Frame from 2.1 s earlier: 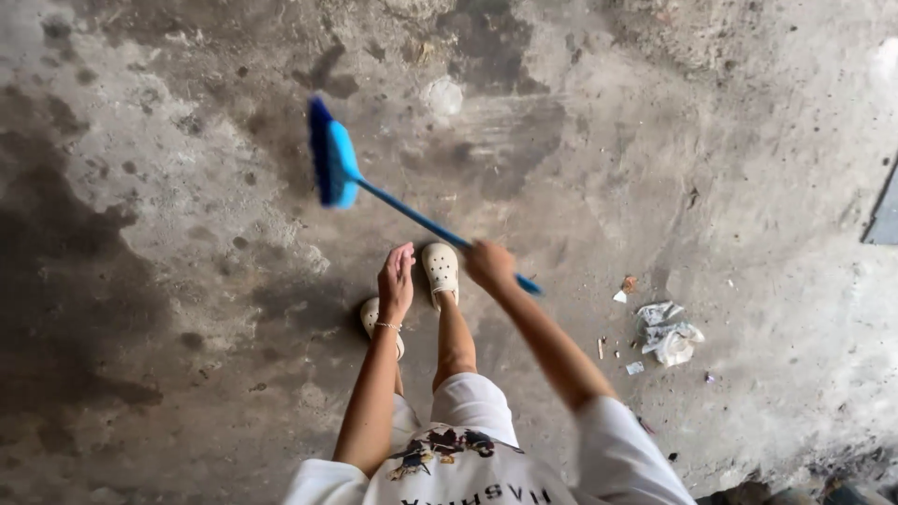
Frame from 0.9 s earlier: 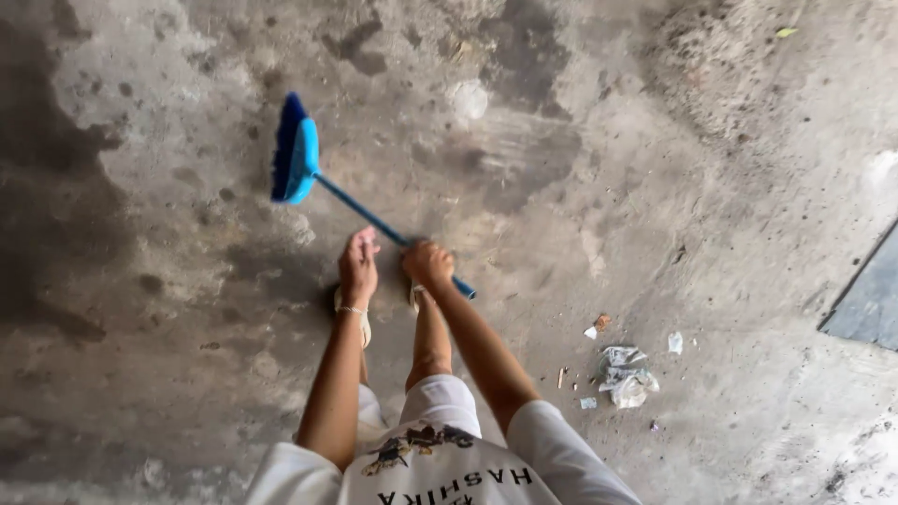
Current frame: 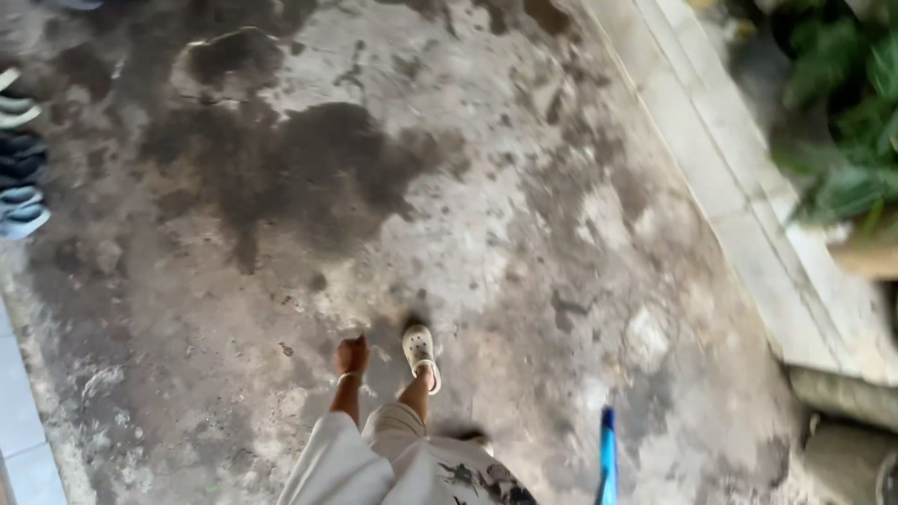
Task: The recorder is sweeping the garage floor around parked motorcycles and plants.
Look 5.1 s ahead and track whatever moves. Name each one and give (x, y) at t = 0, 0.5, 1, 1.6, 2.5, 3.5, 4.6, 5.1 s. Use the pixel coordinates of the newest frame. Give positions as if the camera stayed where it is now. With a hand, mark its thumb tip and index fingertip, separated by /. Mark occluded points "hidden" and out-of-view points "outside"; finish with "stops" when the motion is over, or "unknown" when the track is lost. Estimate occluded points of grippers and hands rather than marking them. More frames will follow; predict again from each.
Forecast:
blue broom: (608, 460) (504, 211) (427, 99) outside outside outside outside outside
left hand: (375, 323)/(369, 324) (320, 201)/(326, 215) (268, 238)/(269, 253) (184, 82)/(183, 91) outside outside outside outside
right hand: (637, 447)/(618, 457) (534, 290)/(526, 308) (451, 146)/(462, 146) (374, 32)/(381, 28) outside outside outside outside

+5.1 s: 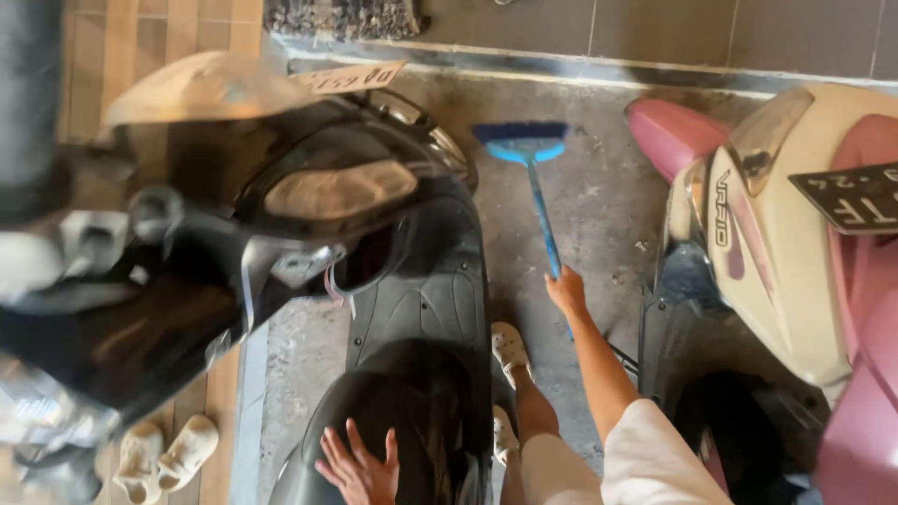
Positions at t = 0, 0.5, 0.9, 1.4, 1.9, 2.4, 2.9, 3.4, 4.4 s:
blue broom: (533, 171) (468, 110) (574, 267) (549, 146) (617, 279) (601, 297) (567, 341) (581, 301) (553, 434)
left hand: (390, 426)/(347, 418) (395, 408)/(355, 401) (386, 415)/(345, 409) (384, 421)/(341, 415) (397, 409)/(347, 397) (404, 412)/(351, 399) (405, 424)/(350, 411) (404, 432)/(353, 417) outside
right hand: (543, 271)/(557, 272) (504, 198)/(504, 179) (586, 361)/(594, 346) (571, 236)/(575, 220) (583, 336)/(592, 336) (595, 375)/(595, 373) (576, 427)/(580, 416) (580, 381)/(585, 371) outside

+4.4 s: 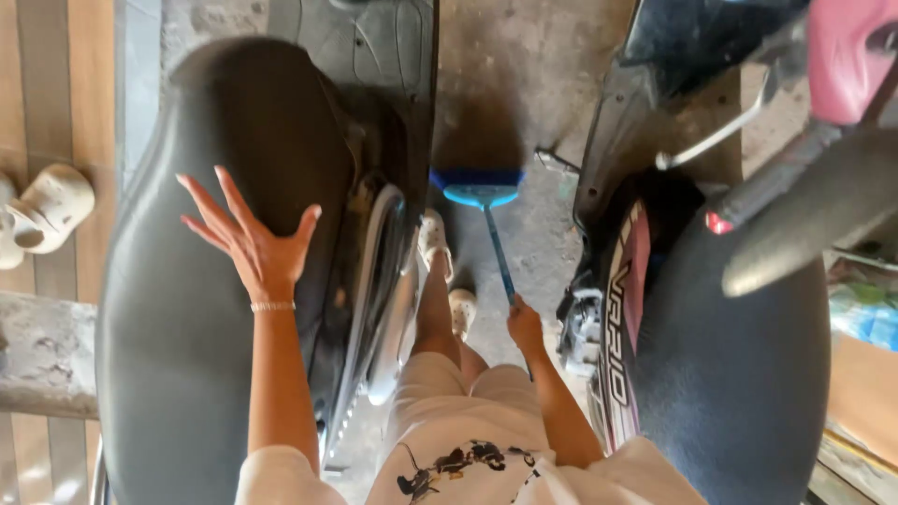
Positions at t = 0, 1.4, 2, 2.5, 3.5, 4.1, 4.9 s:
blue broom: (488, 216) (476, 226) (473, 223) (507, 293) (549, 253) (522, 288) (469, 354)
left hand: (322, 211)/(216, 171) (418, 313)/(410, 267) (395, 341)/(393, 308) (399, 334)/(394, 297) (404, 338)/(402, 298) (409, 343)/(395, 299) (376, 425)/(360, 385)
right hand: (515, 303)/(517, 290) (494, 315)/(502, 299) (487, 315)/(492, 301) (517, 392)/(522, 378) (531, 351)/(536, 343) (518, 384)/(523, 372) (481, 448)/(486, 429)

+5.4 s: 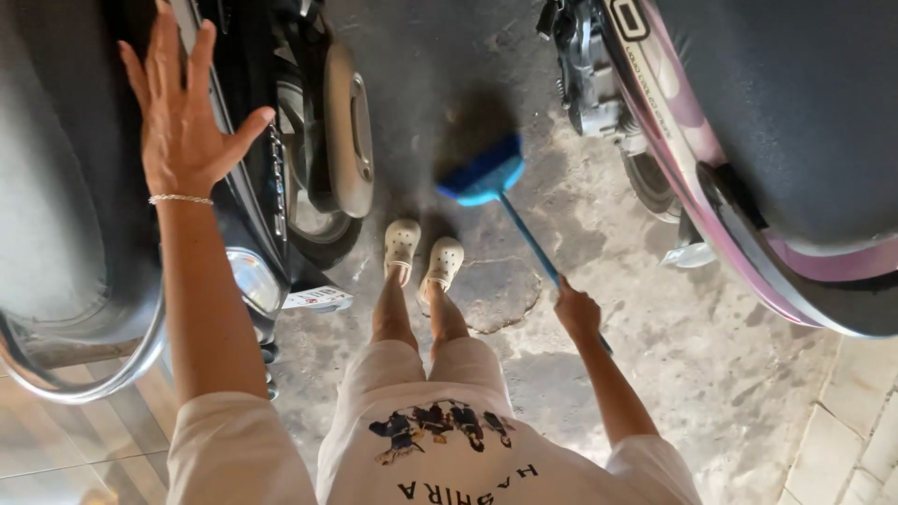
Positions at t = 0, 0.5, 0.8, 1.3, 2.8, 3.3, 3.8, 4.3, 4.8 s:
blue broom: (505, 203) (470, 93) (554, 231) (448, 167) (493, 208) (593, 350) (482, 214) (566, 433) (461, 259)
left hand: (276, 113)/(205, 29) (257, 119)/(194, 33) (262, 121)/(197, 37) (251, 110)/(187, 32) unknown
right hand: (558, 290)/(557, 271) (508, 206)/(513, 189) (569, 319)/(575, 308) (500, 271)/(500, 250) (533, 322)/(539, 304) (601, 438)/(602, 434) (513, 323)/(519, 306) outside/(568, 501) (492, 347)/(498, 352)

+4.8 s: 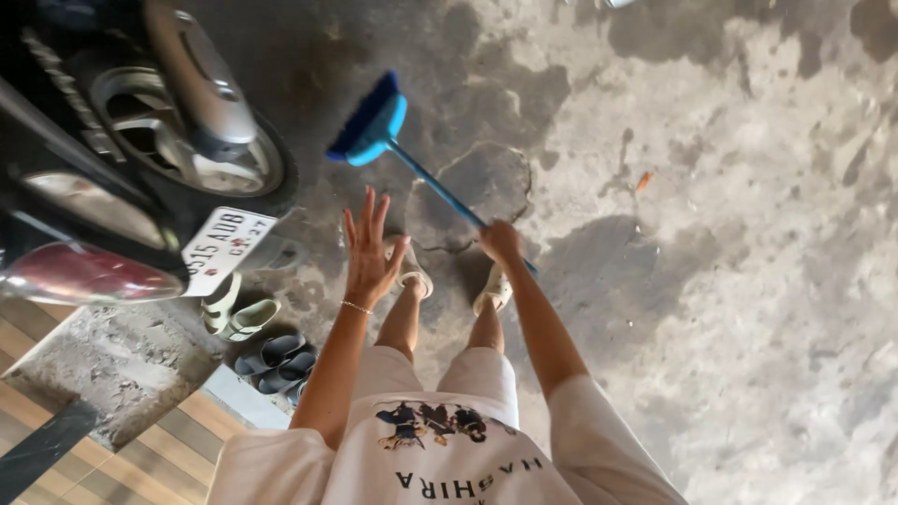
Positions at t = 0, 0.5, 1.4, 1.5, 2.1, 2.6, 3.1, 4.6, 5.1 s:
blue broom: (397, 150) (641, 284) (676, 244) (711, 298) (586, 241) (677, 295) (628, 215) (812, 264) outside
left hand: (406, 233)/(380, 192) (487, 278)/(463, 247) (561, 273)/(541, 240) (564, 279)/(544, 246) (558, 285)/(547, 255) (561, 274)/(539, 240) (546, 194)/(521, 156) outside outside
right hand: (481, 226)/(492, 230) (677, 373)/(677, 378) (693, 340)/(690, 344) (722, 390)/(716, 393) (629, 338)/(622, 341) (714, 407)/(709, 411) (655, 312)/(649, 329) (834, 359)/(828, 385) outside

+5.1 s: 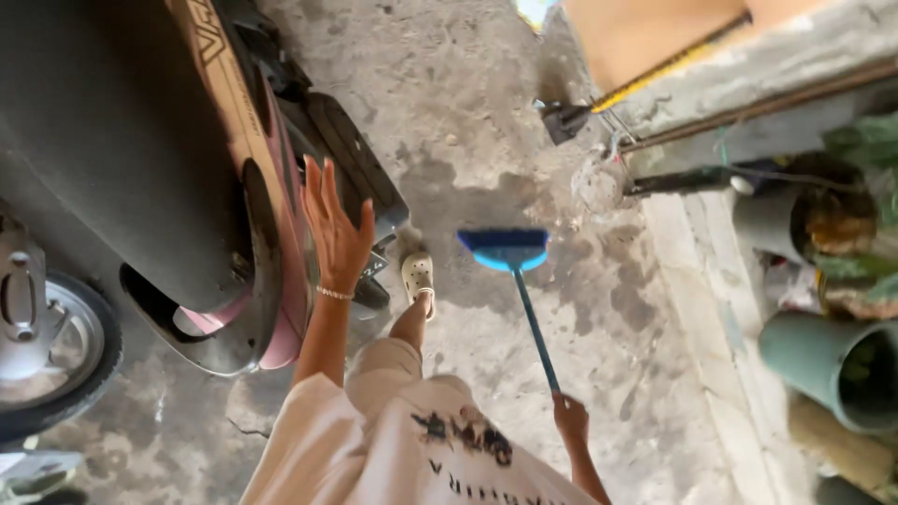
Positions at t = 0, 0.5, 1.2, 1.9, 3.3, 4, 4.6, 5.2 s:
blue broom: (519, 281) (477, 100) outside outside (410, 23) (450, 25) (517, 175) (542, 254)
left hand: (368, 201)/(330, 163) (222, 21)/outside (209, 30)/outside (239, 54)/(185, 3) (236, 7)/outside (287, 132)/(228, 106) (305, 107)/(246, 57) (311, 127)/(266, 68)
right hand: (554, 388)/(557, 390) (548, 191)/(554, 201) outside (452, 46)/(451, 37) (457, 110)/(459, 96) (472, 111)/(476, 102) (542, 276)/(545, 267) (549, 344)/(553, 333)

